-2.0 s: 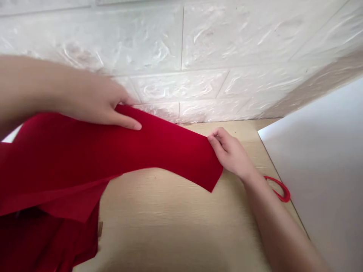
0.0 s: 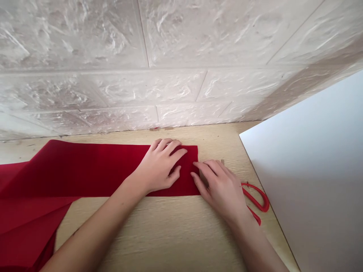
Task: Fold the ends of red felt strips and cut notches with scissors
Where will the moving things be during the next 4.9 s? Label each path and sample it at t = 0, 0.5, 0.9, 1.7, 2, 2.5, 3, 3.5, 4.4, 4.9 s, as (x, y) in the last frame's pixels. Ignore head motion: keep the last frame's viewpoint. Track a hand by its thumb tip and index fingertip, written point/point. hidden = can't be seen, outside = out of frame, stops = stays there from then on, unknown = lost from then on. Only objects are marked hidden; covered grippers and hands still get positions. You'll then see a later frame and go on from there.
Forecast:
left hand: (179, 164)/(186, 152) (178, 162)/(185, 152) (179, 163)/(185, 152) (180, 163)/(185, 147) (180, 166)/(184, 144) (180, 170)/(183, 145) (133, 165)/(146, 142) (71, 162)/(73, 141) (83, 166)/(77, 141) (87, 192)/(97, 183)
right hand: (195, 171)/(194, 164) (192, 174)/(191, 166) (192, 175)/(192, 164) (192, 174)/(192, 164) (191, 175)/(192, 164) (189, 188)/(189, 161) (175, 192)/(180, 163) (174, 192)/(176, 163) (162, 194)/(161, 192) (165, 190)/(164, 195)

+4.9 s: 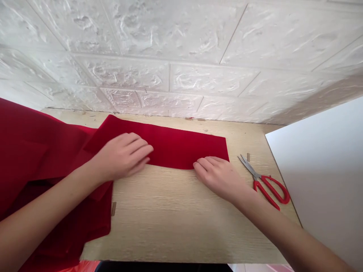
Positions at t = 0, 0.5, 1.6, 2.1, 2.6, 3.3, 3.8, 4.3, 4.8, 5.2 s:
long red felt strip: (161, 146) (162, 141) (172, 136) (175, 135) (172, 134) (173, 134) (173, 134) (173, 134) (173, 134) (176, 134)
right hand: (203, 167)/(199, 172) (206, 161)/(207, 166) (224, 145)/(225, 151) (223, 139)/(224, 143) (222, 133)/(220, 132) (224, 133)/(228, 132) (226, 132)/(228, 135) (227, 131)/(228, 131) (231, 131)/(228, 132) (235, 132)/(230, 132)

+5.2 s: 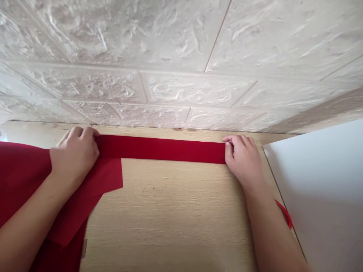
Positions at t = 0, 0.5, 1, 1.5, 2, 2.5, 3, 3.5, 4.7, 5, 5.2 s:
long red felt strip: (160, 149) (158, 149) (157, 149) (158, 149) (158, 151) (157, 148) (153, 148) (154, 148) (152, 159) stops
left hand: (94, 134)/(94, 133) (89, 136)/(93, 137) (87, 135)/(91, 131) (86, 133)/(93, 135) (86, 128)/(96, 121) (214, 173)/(217, 150) (217, 173)/(216, 149) (216, 173)/(215, 149) (229, 156)/(226, 156) (231, 158)/(231, 155) (231, 158)/(233, 155)
right hand: (227, 144)/(222, 143) (228, 145)/(225, 146) (227, 145)/(225, 146) (228, 145)/(226, 147) (229, 144)/(224, 146) (237, 143)/(230, 145) (226, 151)/(228, 153) (224, 151)/(228, 155) (238, 163)/(245, 156) (240, 162)/(242, 157) (242, 161)/(241, 156)

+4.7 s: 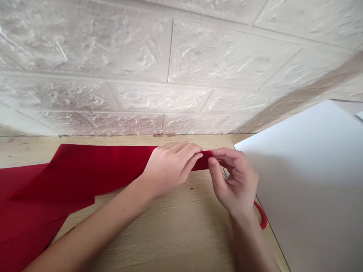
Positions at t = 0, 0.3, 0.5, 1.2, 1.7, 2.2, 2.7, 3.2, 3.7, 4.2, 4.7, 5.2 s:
long red felt strip: (125, 165) (125, 167) (126, 167) (127, 167) (126, 167) (128, 167) (128, 167) (129, 166) (130, 167) (131, 164) (137, 164) (154, 165)
left hand: (198, 154)/(197, 155) (199, 155)/(201, 153) (200, 156)/(202, 153) (201, 155)/(200, 154) (200, 156)/(201, 156) (204, 156)/(205, 157) (205, 157)/(205, 159) (208, 161)/(209, 162) (206, 159)/(208, 162) (199, 162)/(199, 159) (200, 184)/(196, 154) (87, 185)/(96, 179)
right hand: (207, 160)/(211, 153) (208, 159)/(209, 154) (210, 157)/(209, 153) (208, 158)/(207, 154) (207, 157)/(207, 155) (207, 157)/(209, 159) (211, 158)/(209, 157) (210, 160)/(208, 161) (210, 161)/(210, 157) (217, 157)/(217, 156) (221, 159)/(228, 154) (218, 155)/(224, 153)

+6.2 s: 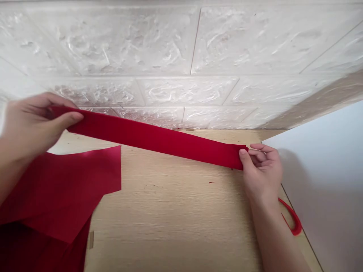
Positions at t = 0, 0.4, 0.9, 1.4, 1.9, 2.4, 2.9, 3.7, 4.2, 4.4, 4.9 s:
long red felt strip: (153, 138) (151, 165) (156, 164) (155, 163) (153, 163) (152, 162) (150, 161) (148, 161) stops
left hand: (81, 108)/(74, 107) (92, 160)/(87, 160) (95, 153)/(95, 154) (96, 148)/(94, 151) (91, 148)/(92, 151) (90, 147)/(90, 153) (90, 146)/(89, 153) (217, 153)/(218, 151) (216, 151)/(215, 154) (215, 150)/(216, 153) (215, 149)/(221, 151)
right hand: (239, 148)/(251, 147) (220, 156)/(222, 150) (219, 160)/(218, 152) (218, 160)/(216, 155) (218, 160)/(217, 153) (218, 156)/(219, 152) (218, 156)/(220, 153) (220, 156)/(223, 151) (228, 156)/(230, 156) (227, 157)/(226, 159) (226, 153)/(225, 153)

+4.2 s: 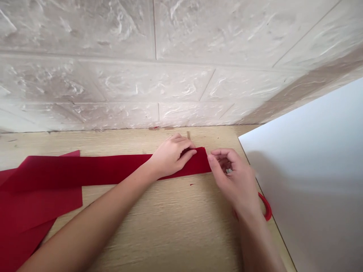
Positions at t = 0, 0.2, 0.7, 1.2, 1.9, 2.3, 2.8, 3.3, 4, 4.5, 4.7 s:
left hand: (195, 151)/(195, 154) (194, 150)/(195, 152) (194, 149)/(201, 149) (195, 149)/(199, 150) (195, 151)/(200, 152) (194, 151)/(200, 151) (193, 152)/(199, 155) (193, 154)/(198, 156) (197, 155)/(199, 155) (198, 151)/(203, 150) (199, 150)/(204, 149)
right hand: (207, 155)/(210, 154) (206, 157)/(206, 158) (205, 152)/(205, 151) (206, 150)/(203, 153) (206, 150)/(202, 151) (204, 152)/(201, 155) (203, 154)/(200, 158) (203, 155)/(200, 159) (201, 154)/(201, 156) (206, 155)/(207, 153) (207, 154)/(208, 152)

